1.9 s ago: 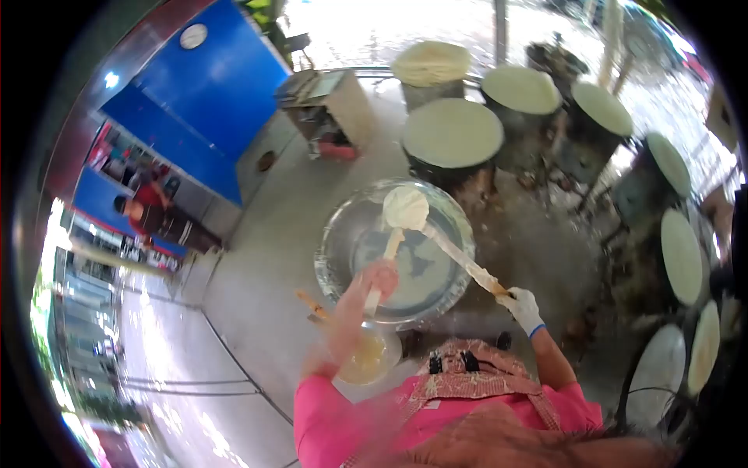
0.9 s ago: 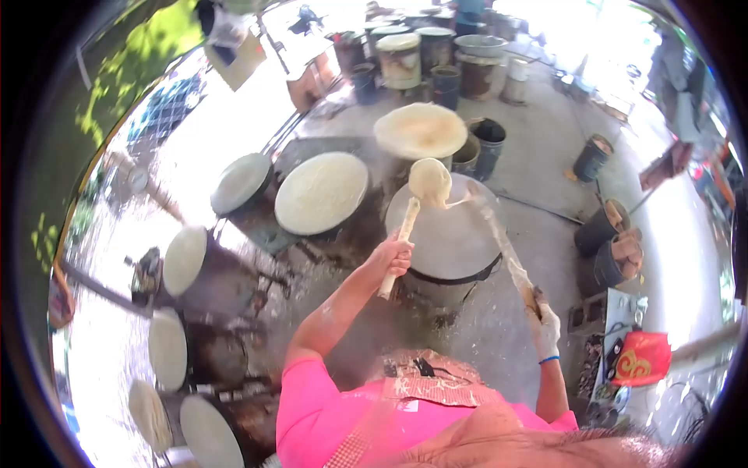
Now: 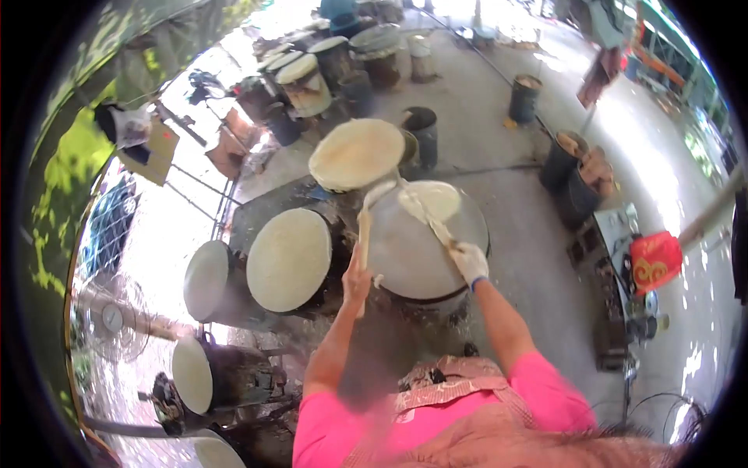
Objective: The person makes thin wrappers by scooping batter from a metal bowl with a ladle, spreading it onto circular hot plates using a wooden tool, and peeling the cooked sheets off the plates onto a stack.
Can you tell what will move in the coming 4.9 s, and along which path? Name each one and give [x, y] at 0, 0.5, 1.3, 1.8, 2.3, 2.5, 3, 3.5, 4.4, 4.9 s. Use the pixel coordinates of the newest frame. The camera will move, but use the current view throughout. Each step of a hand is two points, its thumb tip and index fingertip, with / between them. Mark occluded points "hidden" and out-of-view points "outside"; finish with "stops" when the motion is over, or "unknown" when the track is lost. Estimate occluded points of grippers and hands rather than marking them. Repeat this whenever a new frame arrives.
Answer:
metal ladle with batter-coated handle: [365, 234] [367, 311] [375, 316] [365, 351] [365, 363] [365, 370] [364, 376] [353, 393] [325, 415] [346, 400]
long flat wooden spreader: [432, 222] [477, 210] [418, 205] [416, 217] [426, 204] [408, 229] [424, 239] [454, 255] [427, 300] [465, 255]
left hand: [366, 271]/[355, 244] [365, 343]/[361, 318] [382, 350]/[367, 325] [385, 377]/[367, 360] [390, 388]/[367, 374] [391, 395]/[370, 386] [394, 399]/[371, 389] [379, 418]/[357, 404] [332, 442]/[337, 448] [352, 430]/[357, 427]
right hand: [455, 250]/[459, 247] [481, 242]/[479, 243] [456, 226]/[455, 229] [464, 222]/[463, 225] [449, 202]/[451, 205] [455, 216]/[454, 218] [466, 213]/[467, 213] [512, 234]/[508, 235] [443, 320]/[448, 320] [474, 285]/[478, 288]

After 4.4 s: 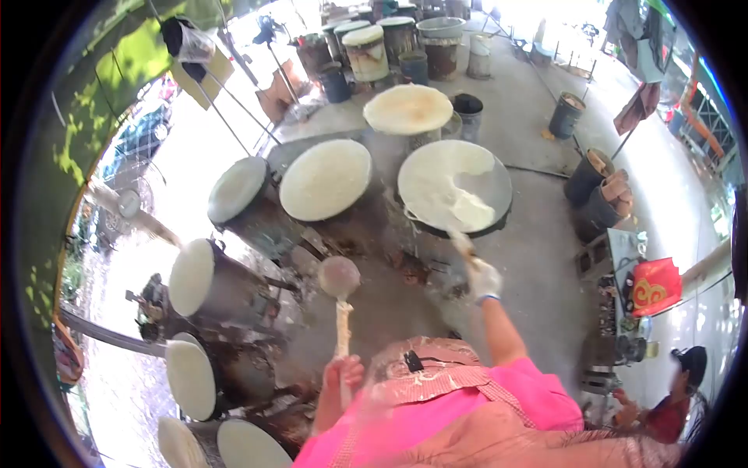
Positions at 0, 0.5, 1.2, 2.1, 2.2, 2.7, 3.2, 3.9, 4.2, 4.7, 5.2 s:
metal ladle with batter-coated handle: [342, 325] [367, 314] [408, 292] [373, 290] [376, 285] [416, 208] [382, 250] [411, 444] [423, 462] [394, 462] hidden
long flat wooden spreader: [459, 240] [499, 209] [509, 182] [510, 174] [497, 192] [510, 210] [412, 214] [332, 418] [369, 465] [366, 452] outside
left hand: [341, 356]/[344, 364] [365, 348]/[370, 345] [407, 319]/[411, 314] [375, 303]/[371, 312] [376, 297]/[372, 306] [427, 218]/[422, 224] [387, 262]/[387, 264] [420, 432]/[417, 435] [417, 455]/[417, 458] [393, 462]/[395, 463] unknown
right hand: [471, 261]/[473, 264] [503, 236]/[505, 241] [518, 211]/[520, 215] [517, 202]/[517, 204] [509, 203]/[510, 205] [517, 237]/[520, 238] [460, 251]/[462, 241] [341, 368]/[337, 362] [351, 451]/[349, 447] [357, 429]/[349, 422] outside

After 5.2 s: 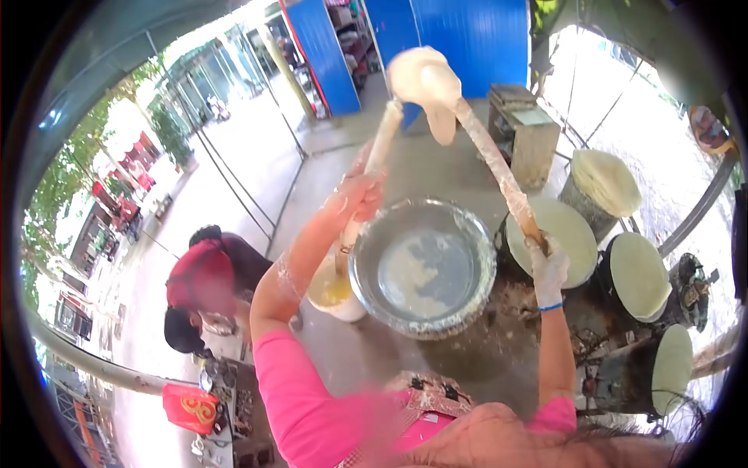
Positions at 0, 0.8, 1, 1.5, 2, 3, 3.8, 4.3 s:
metal ladle with batter-coated handle: [380, 152] [355, 200] [359, 187] [400, 213] [544, 278] outside [676, 421] [670, 418]
long flat wooden spreader: [499, 171] [468, 224] [463, 202] [475, 256] [564, 328] hidden hidden hidden
left hand: [386, 178]/[382, 154] [346, 221]/[354, 219] [364, 208]/[364, 203] [396, 241]/[391, 244] [523, 302]/[506, 303] unknown
right hand: [527, 245]/[535, 238] [506, 279]/[516, 273] [493, 272]/[497, 272] [491, 311]/[497, 314] [554, 392]/[554, 395] outside outside unknown

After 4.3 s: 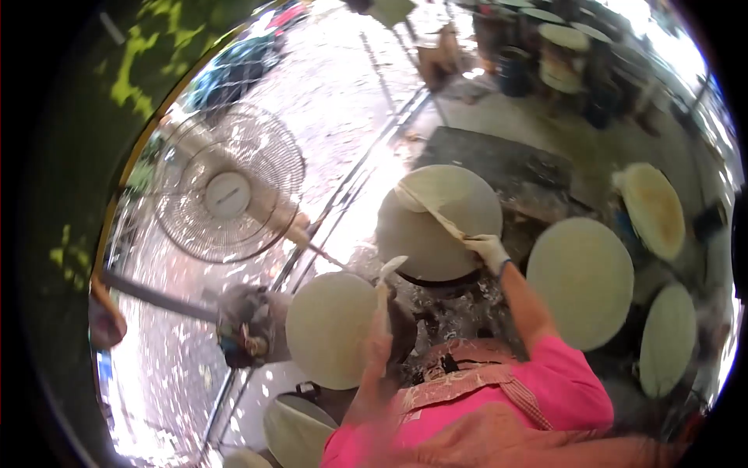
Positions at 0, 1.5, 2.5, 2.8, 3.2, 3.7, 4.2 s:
metal ladle with batter-coated handle: [382, 302] [387, 350] [369, 375] [355, 385] [343, 409] [347, 399] [367, 364]
long flat wooden spreader: [435, 214] [438, 227] [472, 251] [460, 286] [461, 297] [433, 291] [490, 231]
left hand: [389, 336]/[376, 315] [409, 378]/[389, 363] [389, 403]/[369, 389] [369, 412]/[351, 390] [357, 437]/[344, 416] [356, 428]/[359, 416] [374, 392]/[375, 398]
right hand: [471, 241]/[469, 240] [481, 219]/[478, 221] [535, 235]/[531, 238] [483, 315]/[483, 311] [461, 319]/[467, 314] [462, 305]/[467, 303] [498, 270]/[501, 269]

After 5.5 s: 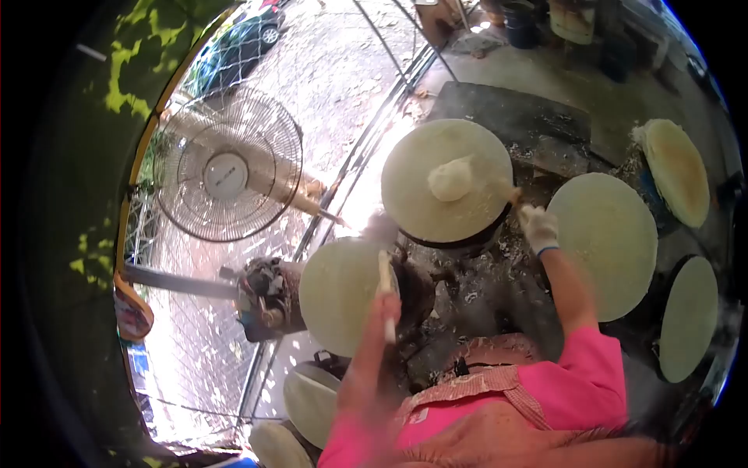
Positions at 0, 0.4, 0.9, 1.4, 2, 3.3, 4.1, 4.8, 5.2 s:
metal ladle with batter-coated handle: [386, 275] [435, 229] [419, 279] [457, 182] [445, 146] outside outside outside outside
long flat wooden spreader: [503, 191] [475, 226] [459, 196] [530, 179] [535, 157] [330, 399] [261, 434] outside outside
thin round cooked wrapper: [313, 404] [313, 404] [313, 404] [313, 404] [313, 404] [313, 404] [318, 435] [253, 466] [287, 463]
left hand: [390, 292]/[384, 306] [439, 231]/[436, 233] [418, 283]/[419, 294] [462, 185]/[455, 195] [445, 147]/[443, 158] outside outside outside outside
right hand: [521, 214]/[525, 215] [501, 254]/[506, 253] [510, 256]/[514, 248] [558, 229]/[557, 221] [557, 204]/[561, 200] [375, 399]/[378, 386] [298, 427]/[297, 418] outside outside

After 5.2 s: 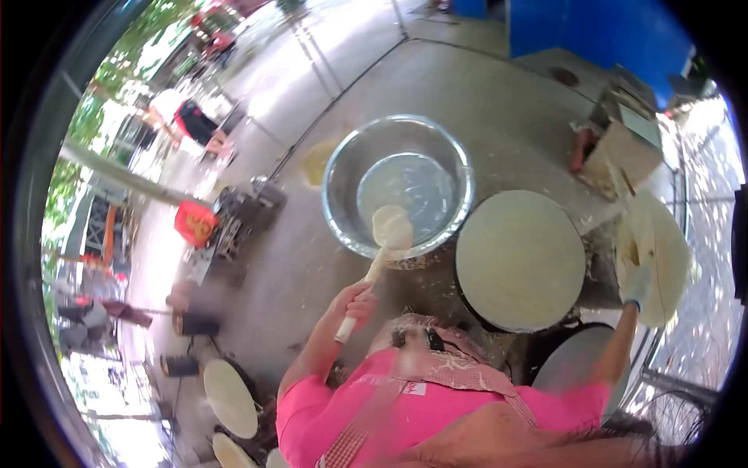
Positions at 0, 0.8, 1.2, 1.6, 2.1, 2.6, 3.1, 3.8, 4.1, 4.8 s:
metal ladle with batter-coated handle: [373, 273] [367, 209] [369, 200] [296, 155] [292, 166] [323, 195] [438, 336] [593, 380] [626, 387] [530, 314]
long flat wooden spreader: [625, 216] [380, 202] [391, 204] [372, 163] [365, 183] [387, 247] [456, 377] [553, 451] [565, 446] [571, 446]
left hand: [367, 284]/[362, 295] [371, 215]/[371, 214] [368, 208]/[369, 205] [300, 165]/[290, 173] [292, 177]/[289, 181] [317, 205]/[318, 199] [436, 333]/[431, 341] [578, 381]/[600, 376] [600, 386]/[625, 381] [498, 312]/[522, 306]
right hand: [627, 255]/[637, 252] [403, 216]/[413, 218] [399, 222]/[410, 227] [392, 202]/[402, 197] [384, 229]/[392, 229] [392, 300]/[402, 304] [428, 421]/[434, 424] [513, 464]/[518, 463] [536, 450]/[536, 450] [543, 440]/[545, 438]

